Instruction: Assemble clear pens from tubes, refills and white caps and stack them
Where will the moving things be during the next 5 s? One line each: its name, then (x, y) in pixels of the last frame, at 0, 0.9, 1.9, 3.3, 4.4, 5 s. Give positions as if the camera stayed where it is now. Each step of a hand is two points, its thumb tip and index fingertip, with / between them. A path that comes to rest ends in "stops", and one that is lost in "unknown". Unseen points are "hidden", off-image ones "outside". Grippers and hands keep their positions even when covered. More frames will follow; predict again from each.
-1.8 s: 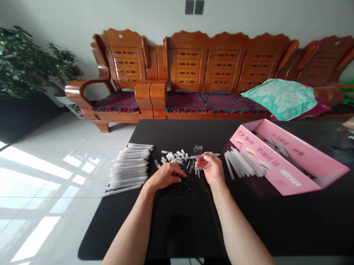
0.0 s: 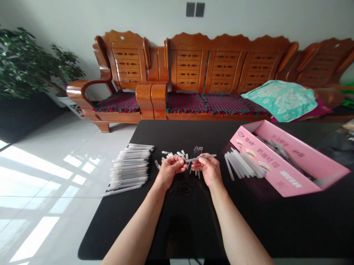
clear pen tube: (201, 158) (201, 158) (200, 158) (199, 159) (188, 166) (189, 165)
left hand: (185, 160)/(184, 162) (184, 157)/(185, 164) (185, 158)/(185, 166) (177, 158)/(179, 157) (179, 156)/(181, 159) (183, 158)/(183, 161)
right hand: (199, 159)/(199, 157) (199, 158)/(199, 158) (198, 158)/(198, 158) (199, 158)/(194, 160) (190, 166)/(186, 170) (194, 166)/(190, 172)

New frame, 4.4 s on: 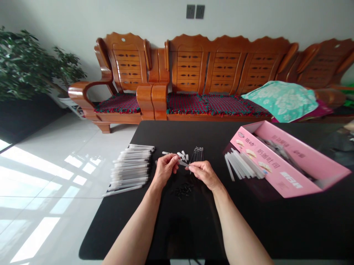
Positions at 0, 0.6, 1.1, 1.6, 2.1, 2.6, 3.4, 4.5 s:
clear pen tube: (188, 166) (189, 166) (187, 167) (188, 166) (187, 167) (125, 162) hidden hidden
clear pen tube: hidden hidden hidden hidden hidden hidden (229, 161) (207, 158)
left hand: (180, 156)/(181, 159) (183, 158)/(184, 161) (177, 154)/(180, 158) (179, 155)/(182, 159) (175, 153)/(177, 153) (112, 159)/(113, 160) (129, 152)/(129, 151) (182, 164)/(183, 167)
right hand: (190, 166)/(186, 170) (194, 167)/(190, 173) (188, 166)/(186, 172) (192, 166)/(188, 172) (194, 162)/(186, 167) (199, 160)/(191, 161) (227, 164)/(230, 165) (208, 155)/(207, 158)

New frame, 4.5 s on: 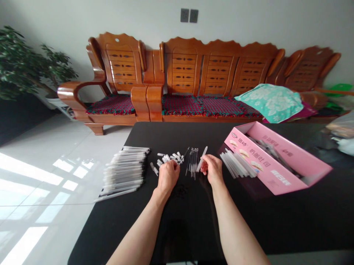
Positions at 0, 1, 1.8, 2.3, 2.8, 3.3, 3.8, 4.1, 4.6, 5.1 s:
clear pen tube: (202, 159) (218, 153) (207, 155) (206, 157) (206, 157) (201, 158) (198, 158) stops
thin ink refill: (185, 155) (192, 160) (190, 164) hidden hidden hidden hidden hidden hidden hidden
left hand: (177, 166)/(178, 168) (182, 165)/(182, 165) (186, 167)/(184, 163) (183, 168)/(181, 170) (182, 178)/(182, 178) (182, 164)/(182, 164) (184, 165)/(184, 166) (185, 165)/(183, 166) (184, 164)/(181, 165) (182, 160)/(184, 169)
right hand: (203, 155)/(202, 159) (220, 152)/(219, 153) (207, 154)/(208, 155) (208, 157)/(207, 155) (208, 157)/(208, 155) (202, 158)/(203, 156) (199, 159)/(200, 157) stops

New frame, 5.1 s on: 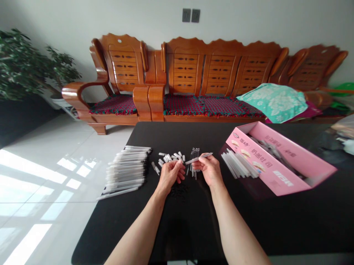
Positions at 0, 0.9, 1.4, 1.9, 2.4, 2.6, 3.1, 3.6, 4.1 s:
clear pen tube: (199, 158) (197, 159) (198, 159) (198, 158) (201, 158) (199, 159) (195, 161) (187, 165) (186, 166)
white pen cap: hidden hidden hidden hidden hidden (167, 157) (172, 157) (174, 158) (177, 160)
left hand: (183, 160)/(184, 168) (187, 163)/(183, 165) (185, 161)/(185, 168) (187, 163)/(186, 171) (167, 156)/(169, 153) (169, 156)/(168, 152) (174, 156)/(172, 154) (171, 155)/(172, 154) (176, 156)/(177, 156)
right hand: (199, 158)/(202, 157) (198, 158)/(201, 157) (198, 158)/(200, 157) (198, 158)/(200, 157) (202, 157)/(203, 156) (201, 158)/(201, 157) (195, 160)/(191, 160) (188, 166)/(185, 165) (187, 166)/(184, 167)

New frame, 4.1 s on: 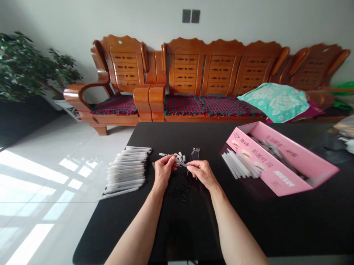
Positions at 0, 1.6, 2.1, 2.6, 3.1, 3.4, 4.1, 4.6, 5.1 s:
clear pen tube: (186, 166) (123, 183) hidden hidden hidden hidden hidden hidden hidden
clear pen tube: hidden hidden hidden (224, 163) (210, 160) (207, 158) (217, 154) (214, 154) (197, 161)
thin ink refill: hidden hidden (189, 165) (189, 165) (189, 163) (186, 158) (190, 161) (191, 163) hidden
left hand: (176, 156)/(177, 156) (112, 172)/(109, 169) unknown
right hand: (187, 166)/(185, 167) (191, 161)/(187, 163) (200, 158)/(198, 160) (226, 165)/(226, 165) (210, 157)/(211, 161) (207, 157)/(208, 159) (217, 153)/(218, 152) (213, 153)/(214, 152) (198, 160)/(198, 160)

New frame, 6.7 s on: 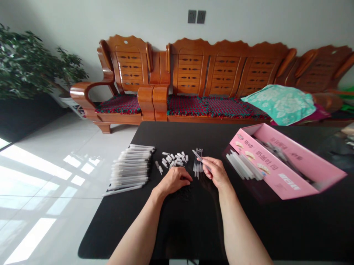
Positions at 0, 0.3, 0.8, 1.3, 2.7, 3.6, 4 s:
clear pen tube: (202, 160) (202, 161) (192, 167) (192, 167) (188, 167) stops
left hand: (189, 182)/(193, 181) (188, 178)/(190, 179) (178, 158)/(178, 156) (181, 159)/(180, 158) (177, 157)/(175, 162) (176, 157)/(174, 157) (177, 158)/(176, 158)
right hand: (203, 159)/(198, 159) (202, 159)/(197, 159) (196, 167)/(190, 165) (194, 168)/(189, 166) (193, 168)/(187, 165) (198, 169)/(191, 167) (196, 170)/(189, 166)

